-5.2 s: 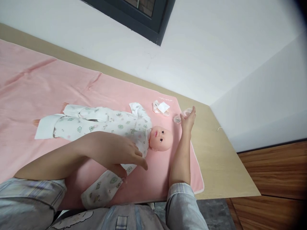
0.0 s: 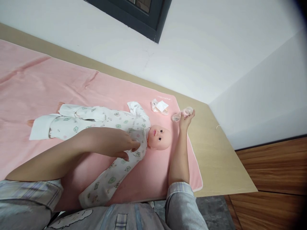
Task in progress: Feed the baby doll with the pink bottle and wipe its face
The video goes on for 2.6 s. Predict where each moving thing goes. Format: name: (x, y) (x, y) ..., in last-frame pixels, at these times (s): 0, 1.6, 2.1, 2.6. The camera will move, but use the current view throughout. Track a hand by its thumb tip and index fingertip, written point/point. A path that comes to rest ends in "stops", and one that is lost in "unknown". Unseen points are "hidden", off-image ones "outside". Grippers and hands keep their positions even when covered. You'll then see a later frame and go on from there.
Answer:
pink baby bottle: (180, 116) hidden hidden (101, 95)
clear bottle cap: (189, 111) (184, 111) (174, 119) hidden
right hand: (183, 113)/(194, 109) (178, 111)/(186, 108) (171, 120)/(178, 116) (175, 116)/(182, 116)

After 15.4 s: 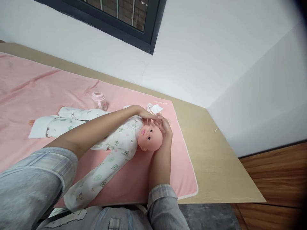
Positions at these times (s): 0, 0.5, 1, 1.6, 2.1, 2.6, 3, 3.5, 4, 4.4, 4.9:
white folded wipe: (156, 109) (159, 109) (144, 111) (137, 120) (137, 128) (137, 130) (137, 129) (138, 127) (140, 127) (140, 128) (141, 130)
left hand: (161, 121)/(157, 128) (150, 103)/(149, 104) unknown

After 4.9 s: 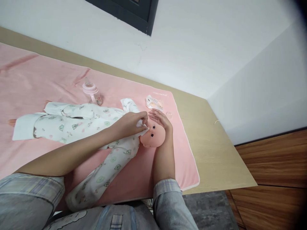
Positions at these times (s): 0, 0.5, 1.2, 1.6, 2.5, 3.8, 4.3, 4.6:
white folded wipe: (142, 127) (143, 127) (136, 119) (133, 117) (137, 125) (138, 127) (140, 128) (141, 128)
left hand: (145, 127)/(142, 125) (146, 125)/(144, 123) (143, 122)/(140, 116) (143, 112)/(140, 112) (144, 126)/(145, 119) (141, 125)/(143, 127) (143, 124)/(144, 125) (144, 123)/(145, 125)

